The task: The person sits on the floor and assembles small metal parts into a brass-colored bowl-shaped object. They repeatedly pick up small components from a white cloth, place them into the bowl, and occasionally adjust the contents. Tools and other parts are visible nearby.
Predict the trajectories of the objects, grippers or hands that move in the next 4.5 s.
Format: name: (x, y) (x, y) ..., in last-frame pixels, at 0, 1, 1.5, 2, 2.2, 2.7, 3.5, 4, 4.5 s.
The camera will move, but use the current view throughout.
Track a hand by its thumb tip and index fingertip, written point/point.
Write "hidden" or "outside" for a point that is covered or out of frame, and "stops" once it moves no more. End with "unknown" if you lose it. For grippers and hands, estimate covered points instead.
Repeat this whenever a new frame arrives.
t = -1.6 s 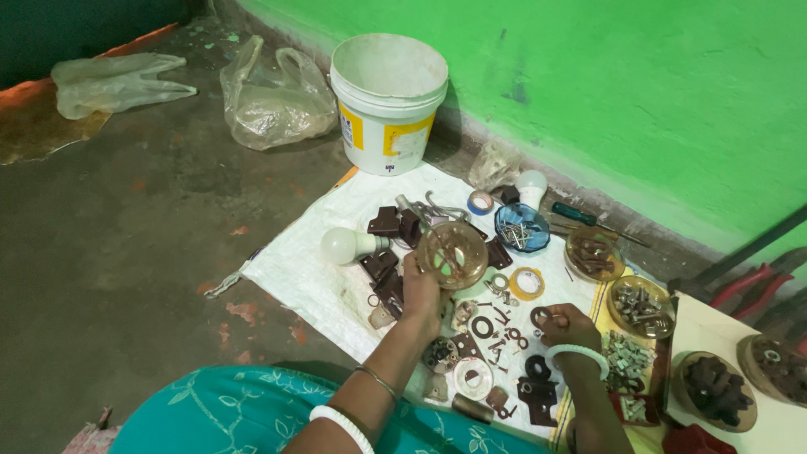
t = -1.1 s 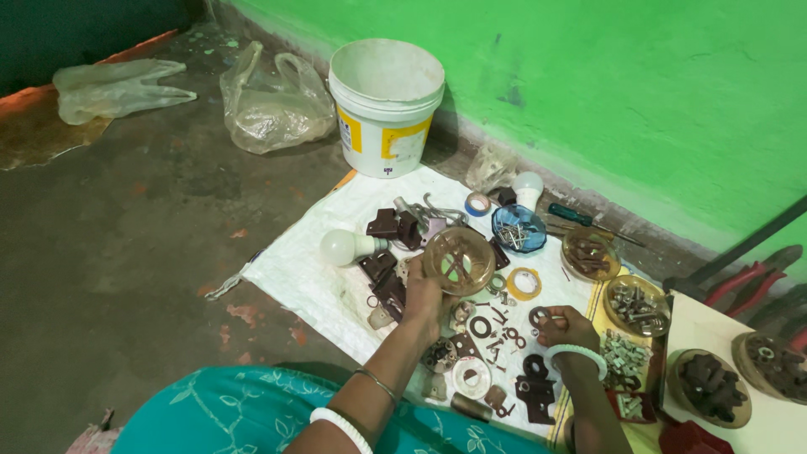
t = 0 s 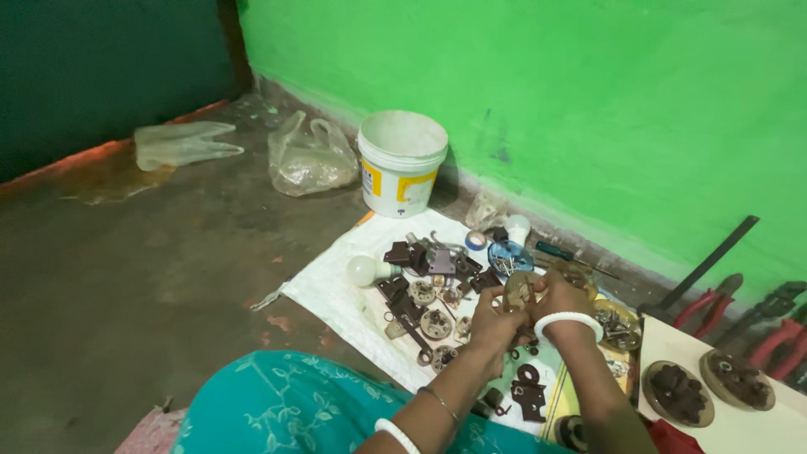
brass-colored translucent bowl: (517, 294) (504, 290) (500, 295) (497, 301) (503, 302) (501, 305) (493, 298) (477, 304) (476, 306)
bunch of rusty screws: (521, 296) (509, 290) (515, 288) (560, 299) (566, 305) hidden hidden hidden hidden
left hand: (528, 318)/(510, 291) (512, 314)/(493, 290) (503, 313)/(491, 295) (490, 314)/(474, 294) (494, 316)/(479, 295) (492, 318)/(478, 296) (485, 313)/(470, 293) (469, 317)/(454, 297) (469, 320)/(453, 300)
right hand: (529, 305)/(543, 290) (512, 303)/(520, 286) (503, 301)/(517, 292) (551, 293)/(560, 292) (558, 299)/(564, 298) (597, 291)/(603, 295) (592, 291)/(595, 285) (561, 332)/(562, 326) (531, 344)/(536, 319)

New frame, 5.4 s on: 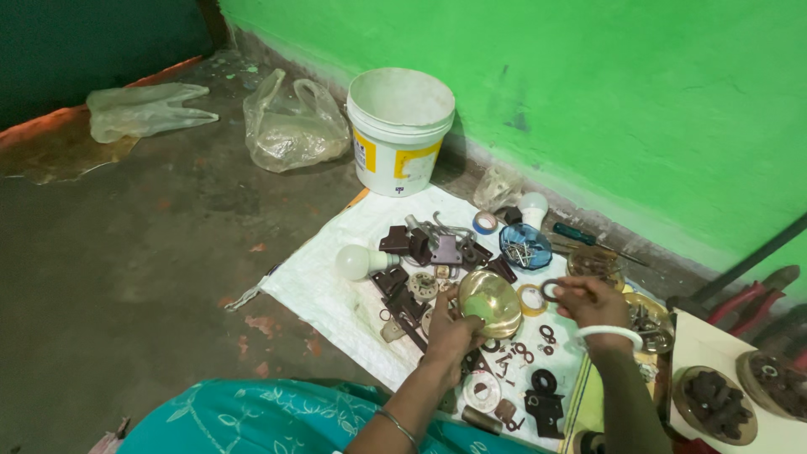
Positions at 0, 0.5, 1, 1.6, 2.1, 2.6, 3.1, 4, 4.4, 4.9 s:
thick black washer: (551, 290) (488, 307) (484, 312) (482, 309) (482, 312) (482, 310) (478, 307) (484, 311) (486, 313) (478, 305)
small dark ring washer: (546, 332) (546, 332) (546, 332) (549, 336) (504, 299) (484, 310) hidden hidden hidden hidden
small rusty ring washer: (528, 357) (528, 357) (528, 357) (528, 357) (528, 357) (528, 357) (528, 351) (495, 307) hidden hidden
right hand: (558, 291)/(560, 280) (498, 303)/(495, 292) (576, 320)/(572, 309) (544, 340)/(555, 333) (505, 302)/(505, 295) (540, 289)/(533, 281) (526, 359)/(532, 350) (503, 307)/(498, 298) (538, 298)/(535, 289) (521, 352)/(526, 342)

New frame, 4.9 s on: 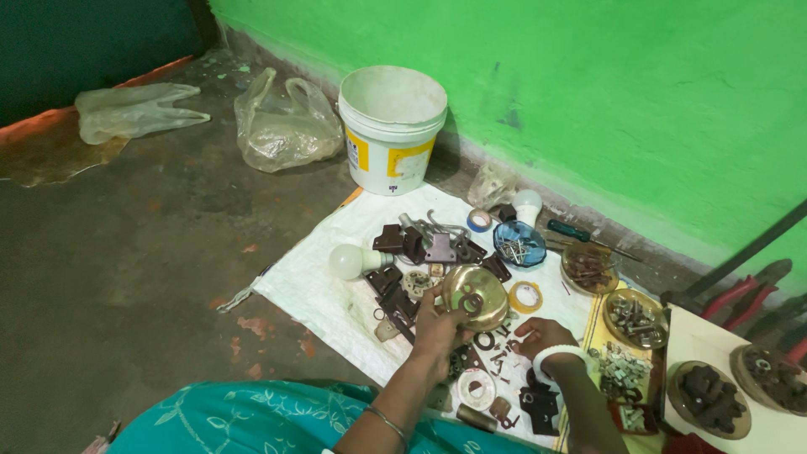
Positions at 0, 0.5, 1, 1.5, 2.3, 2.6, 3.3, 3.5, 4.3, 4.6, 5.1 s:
brass-colored translucent bowl: (474, 298) (475, 299) (481, 306) stops
small rusty ring washer: (513, 346) (528, 304) hidden hidden hidden hidden hidden hidden hidden hidden hidden
small metal nut: hidden (544, 340) (544, 340) (544, 340) (544, 340) (544, 340) (544, 340) (544, 340) (544, 342) (527, 293) hidden
right hand: (516, 350)/(521, 339) (528, 308)/(530, 305) (532, 294)/(532, 284) (545, 348)/(549, 346) (564, 323)/(562, 320) (547, 297)/(545, 289) (503, 289)/(498, 279) (535, 290)/(533, 280) (542, 341)/(549, 339) (528, 301)/(531, 295) (542, 297)/(539, 289)

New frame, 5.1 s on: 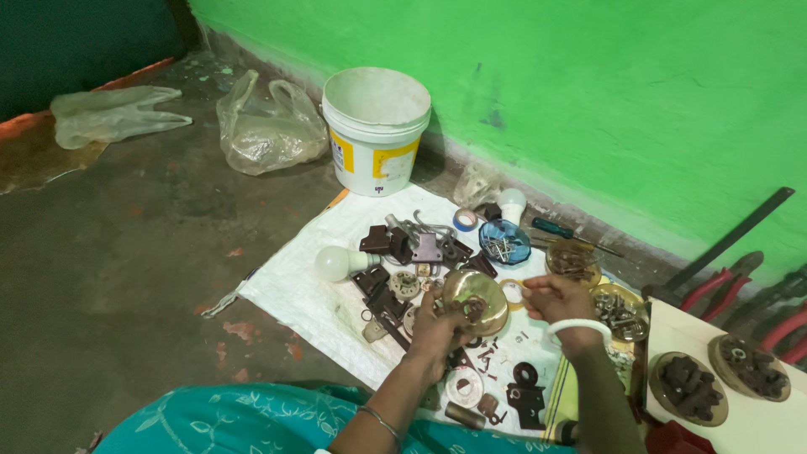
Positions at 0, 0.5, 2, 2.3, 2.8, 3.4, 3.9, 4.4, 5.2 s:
brass-colored translucent bowl: (474, 303) (471, 297) (473, 295) (475, 300) (480, 308) (478, 305) (438, 287) (434, 289) (431, 288)
left hand: (464, 321)/(446, 290) (462, 315)/(447, 287) (472, 325)/(461, 294) (476, 326)/(467, 299) (469, 321)/(456, 295) (467, 321)/(454, 295) (436, 300)/(417, 279) (434, 302)/(413, 282) (430, 310)/(410, 279)
right hand: (528, 294)/(526, 286) (520, 348)/(523, 339) (479, 315)/(482, 305) (480, 315)/(483, 313) (587, 303)/(587, 301) (609, 317)/(614, 310) (504, 336)/(500, 337) (519, 346)/(522, 332) (502, 336)/(506, 331)

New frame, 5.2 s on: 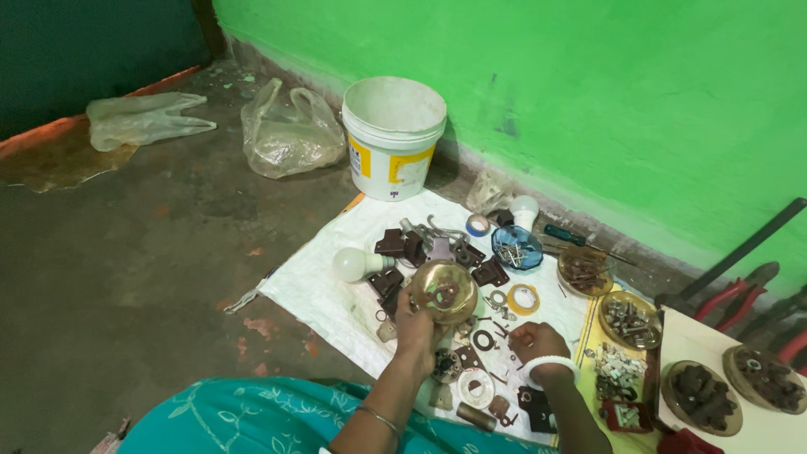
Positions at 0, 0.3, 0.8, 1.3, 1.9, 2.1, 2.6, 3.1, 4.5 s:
brass-colored translucent bowl: (443, 293) (454, 296) (479, 292) (481, 294) (485, 292) (484, 288) (474, 278) (455, 272) (451, 275)
short metal bolt: (512, 338) (534, 328) hidden hidden hidden hidden hidden hidden hidden
left hand: (442, 314)/(422, 283) (451, 313)/(433, 284) (474, 308)/(463, 284) (473, 310)/(463, 284) (479, 311)/(464, 283) (476, 304)/(463, 279) (470, 298)/(451, 273) (455, 290)/(432, 269) (450, 291)/(428, 269)
right hand: (511, 342)/(516, 338) (514, 327)/(519, 324) (565, 298)/(567, 291) (592, 278)/(592, 273) (539, 306)/(535, 305) (524, 317)/(523, 312) (513, 323)/(512, 316) (511, 328)/(509, 314) (500, 320)/(504, 320)

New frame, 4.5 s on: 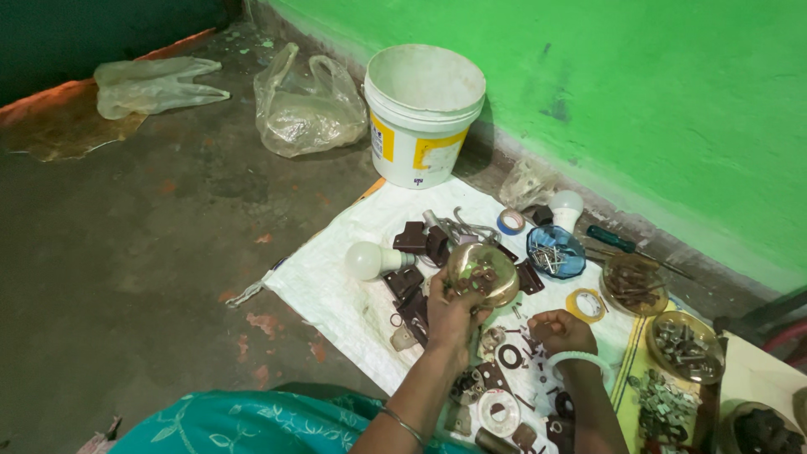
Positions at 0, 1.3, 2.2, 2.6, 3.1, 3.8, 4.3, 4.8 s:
brass-colored translucent bowl: (483, 276) (494, 290) (493, 290) (491, 288) (493, 288) (505, 298) (513, 302) (514, 307)
silver flat washer: hidden (557, 312) (482, 287) (478, 285) (480, 287) (492, 294) hidden hidden
large black ring washer: (509, 356) (509, 356) (509, 356) (509, 356) (511, 353) (569, 298) (510, 304) hidden
left hand: (482, 295)/(457, 267) (485, 309)/(475, 267) (486, 307)/(471, 268) (484, 307)/(468, 268) (484, 310)/(467, 269) (495, 313)/(486, 275) (500, 322)/(496, 279) (499, 330)/(490, 283)
right hand: (532, 325)/(536, 325) (560, 311)/(562, 308) (545, 299)/(544, 291) (512, 370)/(513, 336) (513, 370)/(518, 343) (568, 299)/(580, 297) (537, 293)/(533, 278) (599, 304)/(600, 292)

